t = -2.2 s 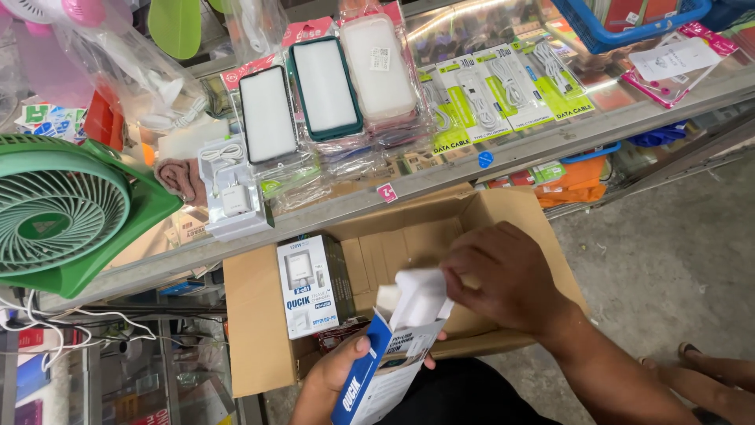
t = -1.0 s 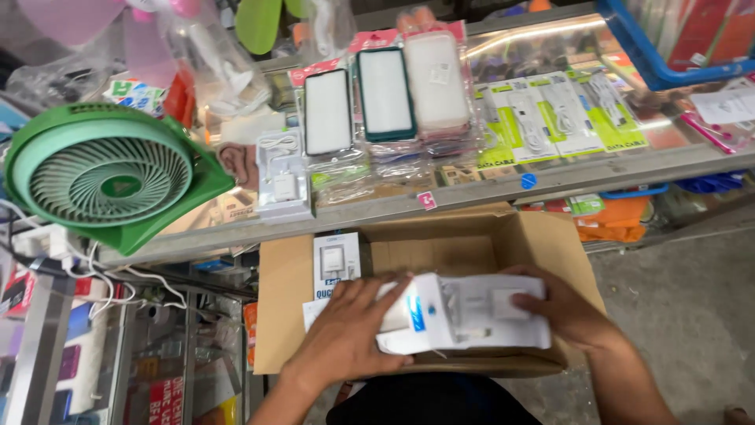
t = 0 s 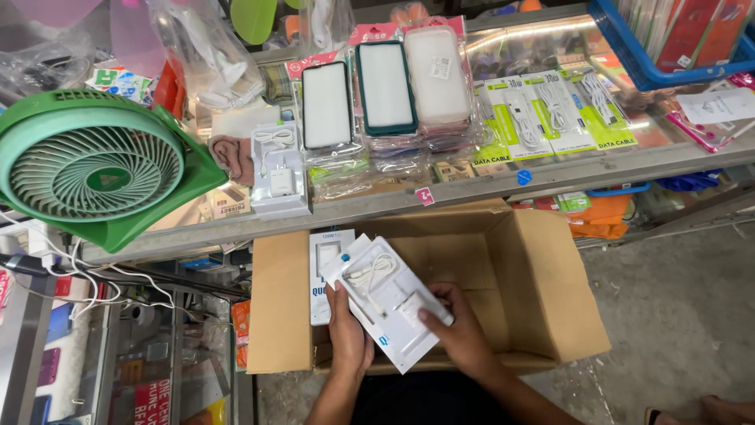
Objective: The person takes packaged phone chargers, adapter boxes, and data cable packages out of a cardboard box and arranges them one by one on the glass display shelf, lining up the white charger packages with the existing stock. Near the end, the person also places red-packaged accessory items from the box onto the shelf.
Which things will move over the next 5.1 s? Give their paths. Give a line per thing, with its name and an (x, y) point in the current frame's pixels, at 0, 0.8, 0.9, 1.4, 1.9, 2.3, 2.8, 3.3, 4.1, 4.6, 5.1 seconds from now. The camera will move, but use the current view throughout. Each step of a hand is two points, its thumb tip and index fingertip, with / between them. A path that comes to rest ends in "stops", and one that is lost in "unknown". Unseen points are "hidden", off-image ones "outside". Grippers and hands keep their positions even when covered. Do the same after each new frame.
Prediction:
blue and white charger box: (366, 295) (251, 192) (251, 174) hidden hidden hidden hidden hidden hidden hidden hidden
white tray with charger and cable: (393, 301) (274, 194) (270, 179) (266, 164) (270, 161) (268, 155) (276, 144) stops
blue and white charger box: (327, 266) (327, 266) (327, 266) (327, 266) (327, 266) (327, 266) (327, 266) (343, 278) (423, 335) (433, 311) (415, 291)
left hand: (337, 285)/(343, 267) (247, 166)/(231, 141) (238, 153)/(231, 130) (246, 152)/(234, 125) (232, 143)/(242, 131) (234, 145)/(240, 128) (212, 171)/(227, 148) (275, 296)/(269, 274) (410, 329)/(412, 297) (415, 324)/(406, 285) (387, 297)/(376, 269)
right hand: (421, 313)/(430, 293) (289, 274)/(278, 207) (281, 242)/(270, 185) (264, 220)/(271, 166) (267, 208)/(259, 170) (271, 199)/(268, 163) (373, 259)/(382, 244) (358, 295)/(373, 289) (467, 324)/(460, 299) (479, 317)/(494, 307) (457, 350)/(466, 326)

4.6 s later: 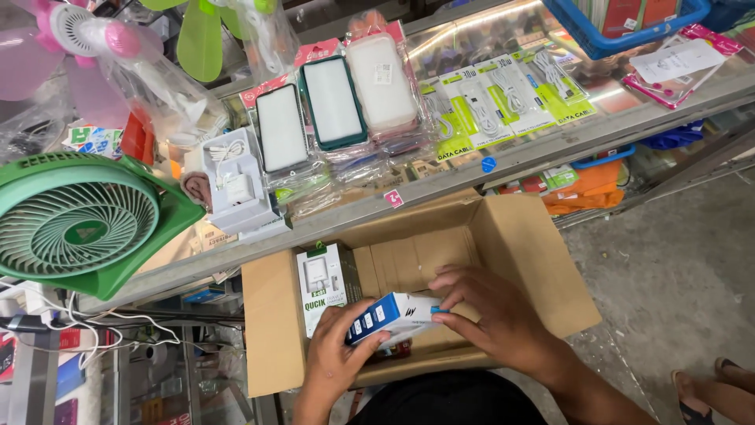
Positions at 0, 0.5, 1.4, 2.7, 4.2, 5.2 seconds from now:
blue and white charger box: (395, 321) (371, 305) (416, 336) (395, 314) (381, 340) (372, 286)
white tray with charger and cable: hidden (381, 289) (422, 325) (397, 322) (432, 346) (444, 295)
left hand: (386, 335)/(372, 298) (352, 315)/(334, 290) (395, 388)/(418, 312) (405, 354)/(383, 281) (378, 396)/(390, 311) (319, 291)/(325, 272)
right hand: (437, 320)/(448, 308) (412, 358)/(412, 334) (450, 303)/(452, 301) (421, 360)/(412, 273) (491, 348)/(490, 340) (461, 306)/(454, 292)

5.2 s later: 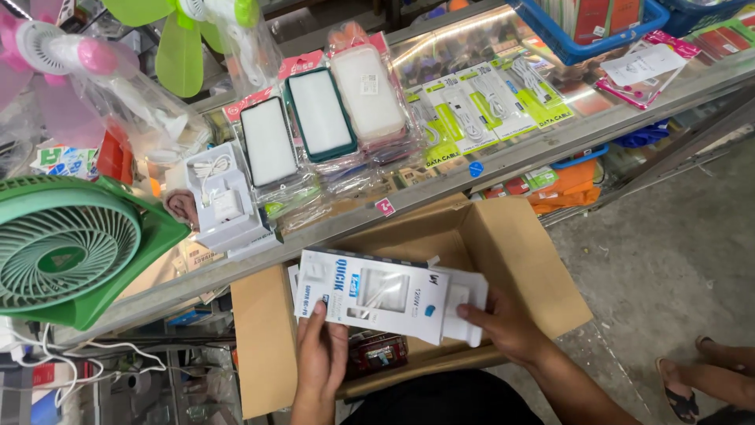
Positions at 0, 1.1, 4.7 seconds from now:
blue and white charger box: (372, 296) (397, 347) hidden
white tray with charger and cable: (442, 302) (385, 310) (392, 56)
left hand: (317, 304)/(322, 284) (327, 299)/(333, 276) (392, 360)/(383, 343)
right hand: (460, 313)/(452, 298) (419, 317)/(427, 295) (417, 65)/(425, 47)

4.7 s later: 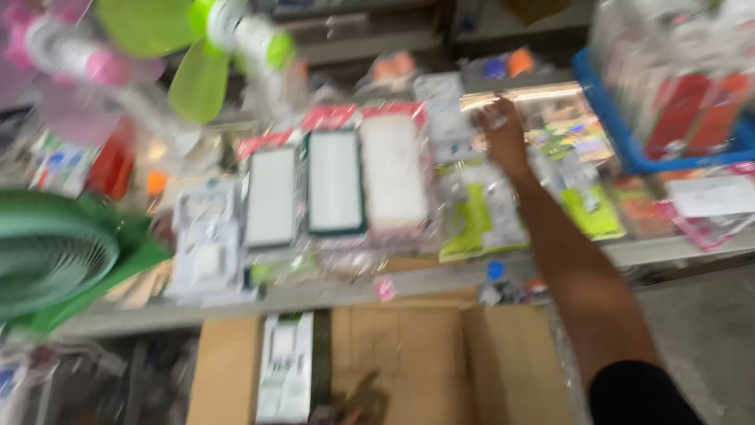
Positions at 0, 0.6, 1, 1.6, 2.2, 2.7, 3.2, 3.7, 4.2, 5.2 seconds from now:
green and white charger box: (287, 366) (287, 366) (288, 361) (274, 420) outside outside outside outside outside outside
left hand: outside/(363, 406) (305, 405)/(285, 371) (264, 396)/(257, 374) outside/(238, 372) outside outside outside outside outside outside/(398, 421)
right hand: (480, 114)/(495, 95) (410, 395)/(406, 386) (314, 398)/(335, 390) outside outside outside outside outside outside outside

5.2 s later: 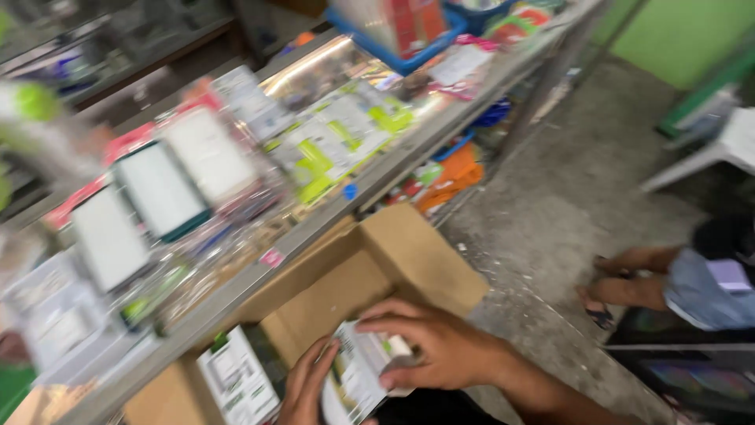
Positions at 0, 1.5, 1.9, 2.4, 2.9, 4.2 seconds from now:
green and white charger box: (357, 375) (354, 412) outside outside (290, 348) (307, 353)
white tray with charger and cable: hidden (391, 406) (365, 386) (326, 354) (355, 349) (302, 355)
left hand: (369, 411)/(330, 343) outside/(363, 382) outside/(371, 418) (318, 415)/(351, 403) outside/(275, 357) (334, 360)/(315, 339)
right hand: (388, 373)/(366, 317) outside/(391, 368) outside/(424, 411) (388, 353)/(359, 324) (387, 332)/(374, 308) (362, 359)/(357, 320)

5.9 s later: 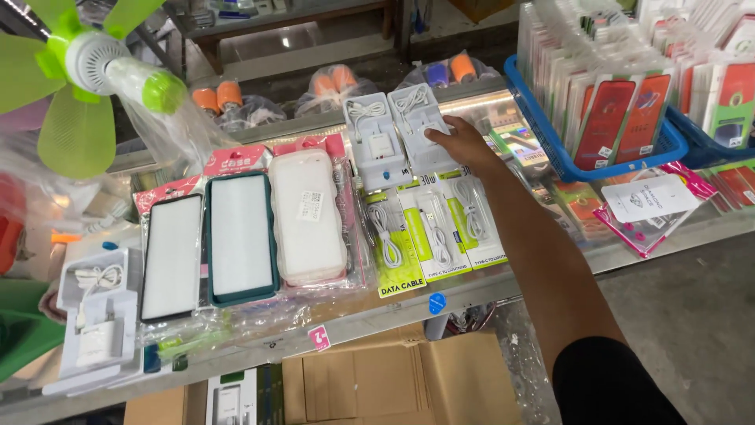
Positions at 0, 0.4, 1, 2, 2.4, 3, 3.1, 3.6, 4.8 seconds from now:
green and white charger box: (432, 159) hidden hidden (438, 248) stops
white tray with charger and cable: (421, 124) (419, 203) stops
green and white charger box: (234, 399) (234, 399) (234, 399) outside outside outside outside outside outside
right hand: (428, 132)/(443, 119) (451, 193)/(452, 178) outside outside outside outside outside outside outside

